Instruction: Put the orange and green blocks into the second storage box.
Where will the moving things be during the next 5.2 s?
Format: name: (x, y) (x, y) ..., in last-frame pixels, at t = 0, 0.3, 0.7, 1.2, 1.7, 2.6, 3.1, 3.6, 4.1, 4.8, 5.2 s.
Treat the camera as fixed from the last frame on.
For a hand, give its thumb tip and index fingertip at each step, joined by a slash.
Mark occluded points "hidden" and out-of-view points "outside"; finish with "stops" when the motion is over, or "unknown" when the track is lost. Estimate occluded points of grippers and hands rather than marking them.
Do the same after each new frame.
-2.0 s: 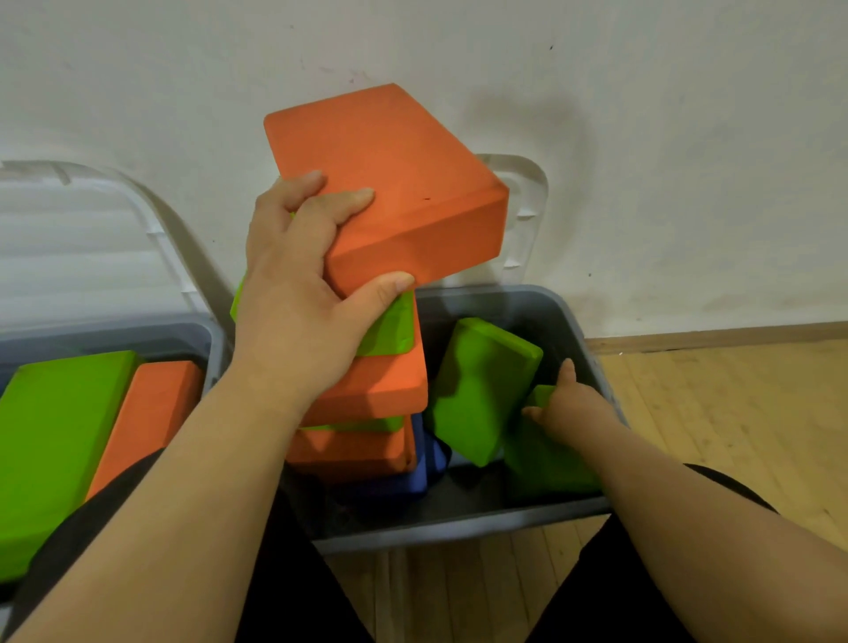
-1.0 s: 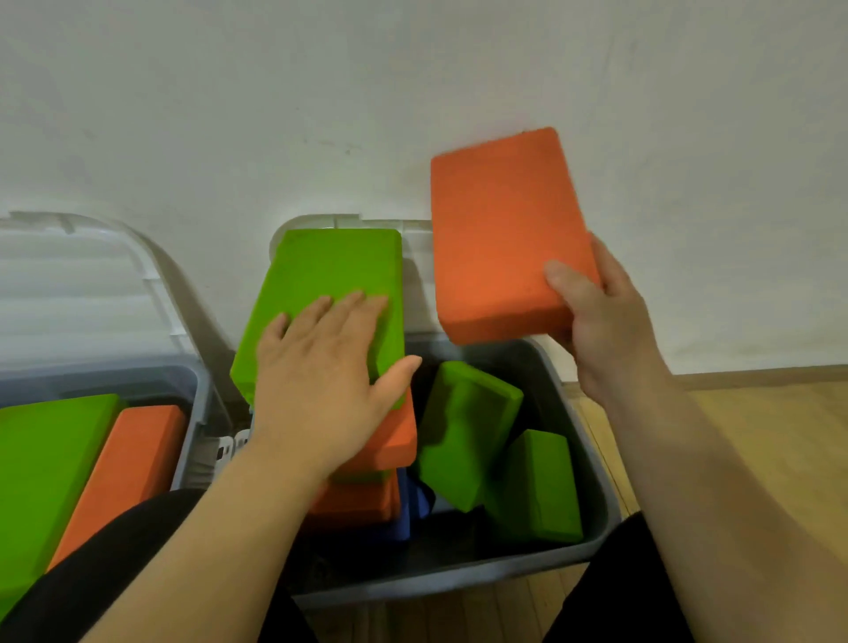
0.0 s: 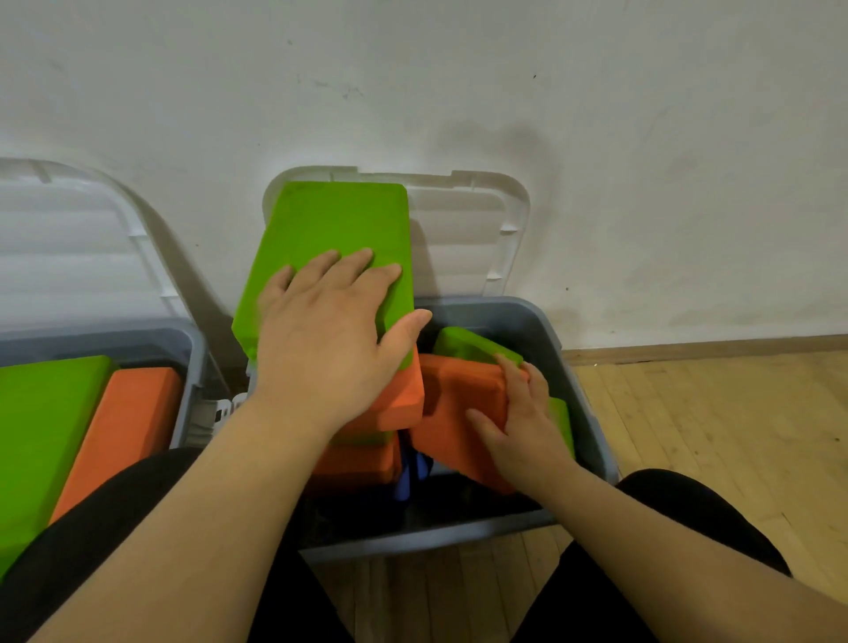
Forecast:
orange foam block: (464, 418) (487, 453) (459, 461) (474, 444) (474, 444) (464, 449) (471, 458) (483, 461) (480, 449) stops
green foam block: (560, 424) (560, 424) (560, 424) (520, 438) (523, 430) stops
green foam block: (331, 262) (331, 262) (331, 262) (331, 262) (331, 262) (331, 262) (331, 262) (331, 262) (336, 270) (453, 231) (491, 351)
left hand: (421, 308)/(387, 269) (416, 306)/(383, 267) (406, 305)/(375, 266) (406, 298)/(377, 262) (403, 299)/(375, 264) (409, 298)/(380, 260) (409, 300)/(380, 261) (409, 299)/(380, 261) (390, 339)/(372, 289) (403, 367)/(363, 287) (388, 357)/(403, 327)
right hand: (470, 408)/(499, 351) (470, 405)/(488, 336) (429, 464)/(446, 379) (498, 391)/(519, 363) (503, 390)/(527, 374) (452, 420)/(459, 383) (456, 439)/(464, 387) (468, 434)/(465, 387) (437, 347)/(445, 315) (517, 277)/(522, 238) (524, 374)/(529, 328)

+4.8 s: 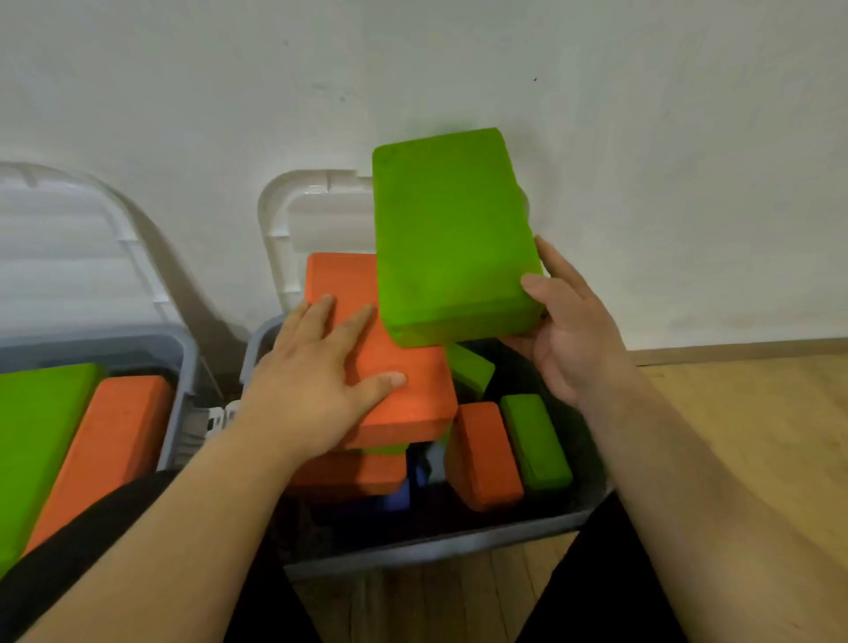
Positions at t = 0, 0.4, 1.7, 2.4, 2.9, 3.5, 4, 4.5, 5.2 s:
green foam block: (468, 371) (468, 371) (468, 371) (468, 371) (468, 371) (468, 371) (424, 361) (456, 342) (432, 395)
green foam block: (453, 236) (492, 359) (525, 339) (496, 333) (503, 347) (500, 341) (497, 340) (497, 340) (480, 344)
left hand: (402, 377)/(361, 294) (387, 366)/(402, 334) (416, 375)/(397, 330) (407, 372)/(392, 327) (412, 370)/(394, 329) (414, 365)/(392, 329) (397, 365)/(380, 328) (402, 369)/(386, 329) (408, 364)/(390, 326)
right hand: (518, 283)/(523, 243) (525, 381)/(530, 334) (514, 337)/(544, 269) (504, 306)/(507, 304) (484, 363)/(516, 322) (470, 373)/(497, 317) (439, 380)/(432, 334) (462, 318)/(486, 279) (445, 376)/(469, 334)

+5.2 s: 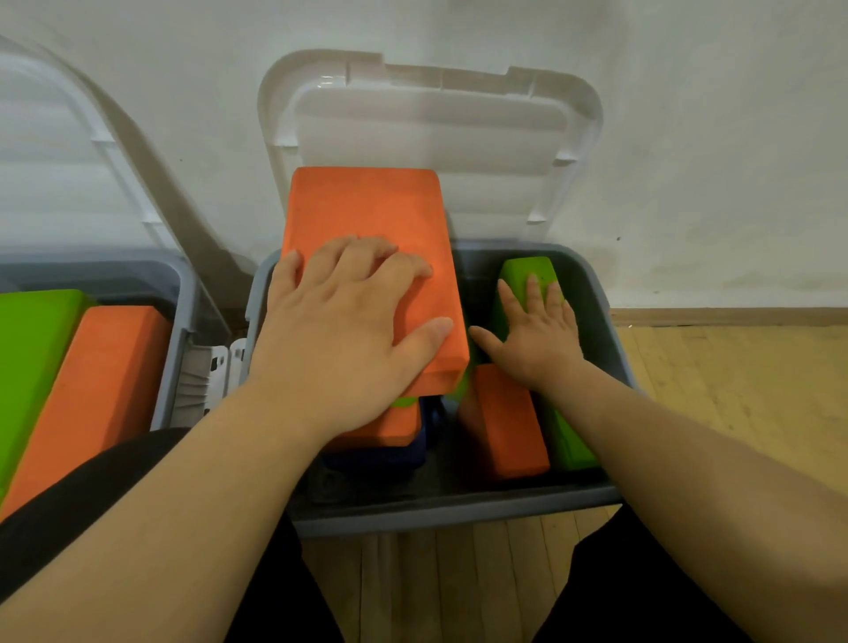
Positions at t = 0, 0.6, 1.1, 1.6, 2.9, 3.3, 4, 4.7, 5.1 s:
green foam block: (460, 386) (460, 386) (460, 386) (460, 386) (482, 322) (473, 312) (440, 315) stops
orange foam block: (372, 276) (372, 276) (372, 276) (372, 276) (372, 276) (355, 281) (525, 276) (516, 335) (544, 321)
left hand: (445, 316)/(422, 265) (445, 310)/(419, 265) (445, 309)/(420, 263) (440, 311)/(419, 262) (421, 303)/(401, 256) (396, 321)/(382, 251) (442, 384)/(406, 293) (446, 394)/(413, 299) (443, 388)/(413, 295)
right hand: (474, 327)/(505, 280) (519, 313)/(543, 273) (536, 314)/(540, 270) (509, 319)/(519, 285) (475, 345)/(487, 305) (472, 326)/(487, 290) (557, 288)/(570, 233) (521, 350)/(538, 293) (528, 338)/(532, 285)

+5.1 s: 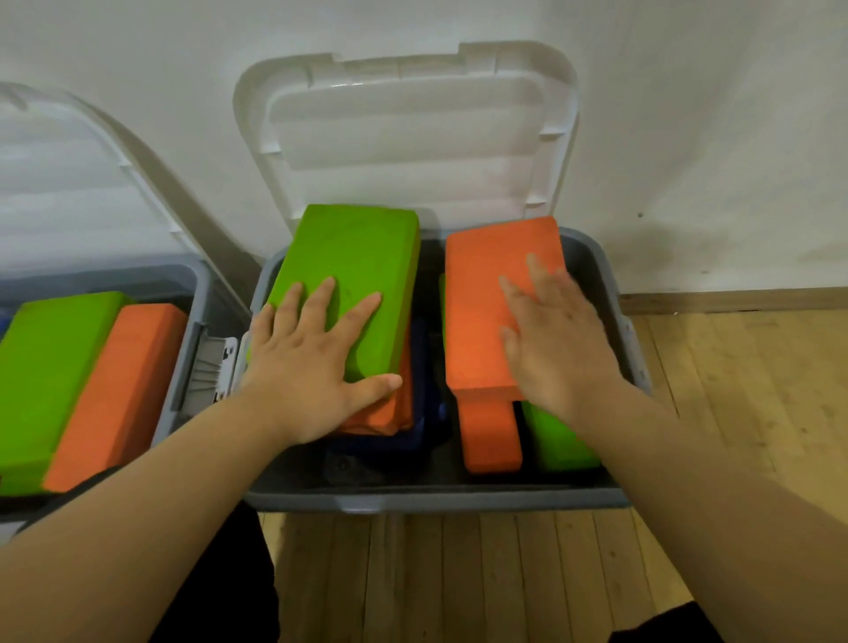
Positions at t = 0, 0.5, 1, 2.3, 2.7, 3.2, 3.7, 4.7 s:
orange foam block: (507, 308) (335, 324) stops
green foam block: (344, 289) (344, 289) (351, 297) (454, 310) (444, 312) stops
orange foam block: (378, 411) (378, 411) (378, 411) (378, 411) (363, 339) (330, 325) (214, 303) (199, 303)
orange foam block: (401, 414) (401, 414) (401, 414) (401, 414) (401, 414) (401, 414) (401, 414) (378, 345)
left hand: (396, 376)/(374, 286) (387, 382)/(369, 288) (303, 389)/(285, 295) (376, 429)/(362, 305) (263, 420)/(243, 324) (259, 421)/(241, 336) (203, 387)/(171, 313) (219, 366)/(192, 301)
right hand: (502, 326)/(509, 270) (461, 344)/(480, 290) (351, 335)/(377, 274) (438, 314)/(472, 263) (322, 403)/(357, 344) (299, 359)/(342, 300) (247, 353)/(221, 310) (302, 358)/(327, 294)

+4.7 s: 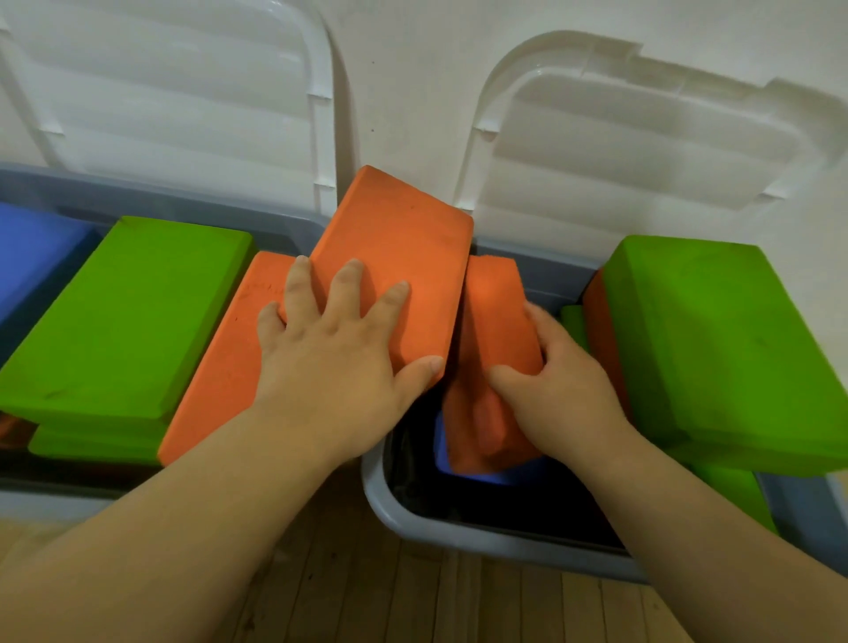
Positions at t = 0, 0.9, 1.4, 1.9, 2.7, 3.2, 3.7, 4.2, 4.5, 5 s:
orange foam block: (391, 272) (378, 265) (401, 352) stops
orange foam block: (490, 365) (547, 179) (408, 181) (385, 189) (392, 208) (387, 208) stops
blue foam block: (490, 471) (490, 471) (490, 471) (490, 471) (485, 404) (453, 403) (485, 367) (499, 346) (500, 348) (474, 365)
left hand: (443, 353)/(399, 267) (423, 340)/(379, 238) (430, 307)/(335, 146) (440, 319)/(402, 201) (426, 332)/(392, 227) (424, 317)/(388, 213) (415, 313)/(386, 208) (408, 309)/(384, 208) stops
right hand: (492, 364)/(524, 299) (548, 277)/(622, 179) (498, 228)/(522, 187) (477, 227)/(478, 196) (476, 419)/(541, 374) (455, 441)/(503, 369) (479, 419)/(533, 347) (524, 305)/(573, 276) (513, 336)/(575, 265) (477, 368)/(516, 296)

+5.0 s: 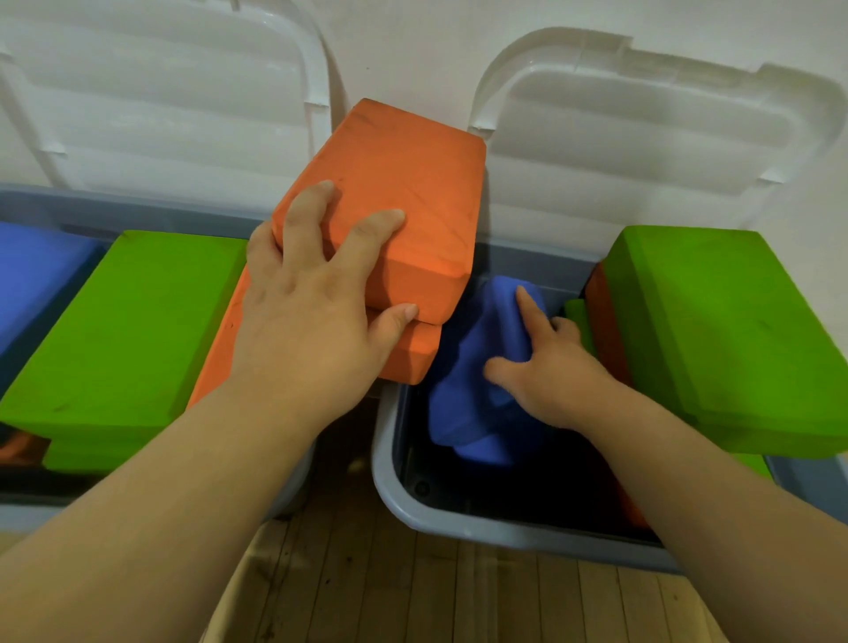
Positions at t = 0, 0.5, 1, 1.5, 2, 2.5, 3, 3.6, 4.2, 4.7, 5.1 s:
blue foam block: (484, 361) (497, 330) (497, 316) stops
blue foam block: (501, 444) (501, 444) (501, 444) (475, 420) (459, 431) (453, 430) (457, 423) (481, 427) (502, 442) (511, 441) (554, 472)
right hand: (485, 365)/(520, 292) (532, 319)/(556, 288) (535, 316)/(555, 314) (495, 470)/(528, 417) (476, 475)/(486, 452) (467, 468)/(469, 456) (475, 431)/(495, 402) (513, 400)/(564, 369) (515, 403)/(552, 353) (505, 405)/(558, 350) (513, 428)/(529, 343)

